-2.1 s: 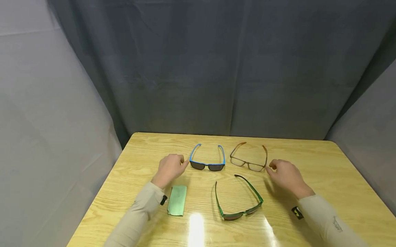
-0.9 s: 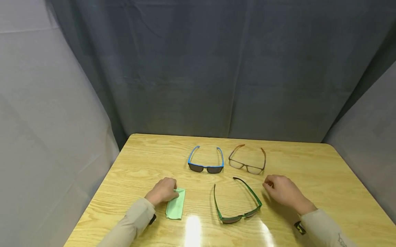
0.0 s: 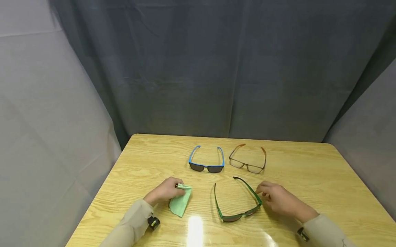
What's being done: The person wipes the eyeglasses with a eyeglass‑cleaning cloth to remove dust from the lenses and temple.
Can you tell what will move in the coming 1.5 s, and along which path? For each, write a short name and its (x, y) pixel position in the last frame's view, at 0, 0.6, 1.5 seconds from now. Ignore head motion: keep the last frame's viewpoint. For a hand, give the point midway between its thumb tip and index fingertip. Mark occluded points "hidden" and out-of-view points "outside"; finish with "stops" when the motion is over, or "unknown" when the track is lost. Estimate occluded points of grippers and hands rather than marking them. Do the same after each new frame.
light green cleaning cloth: (180, 200) (183, 192) (182, 187)
green-framed sunglasses: (243, 213) (242, 214) (233, 205)
left hand: (190, 190) (194, 179) (193, 178)

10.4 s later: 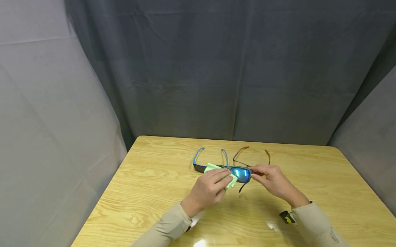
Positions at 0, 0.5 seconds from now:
light green cleaning cloth: (222, 175) (209, 161)
left hand: (232, 178) (214, 159)

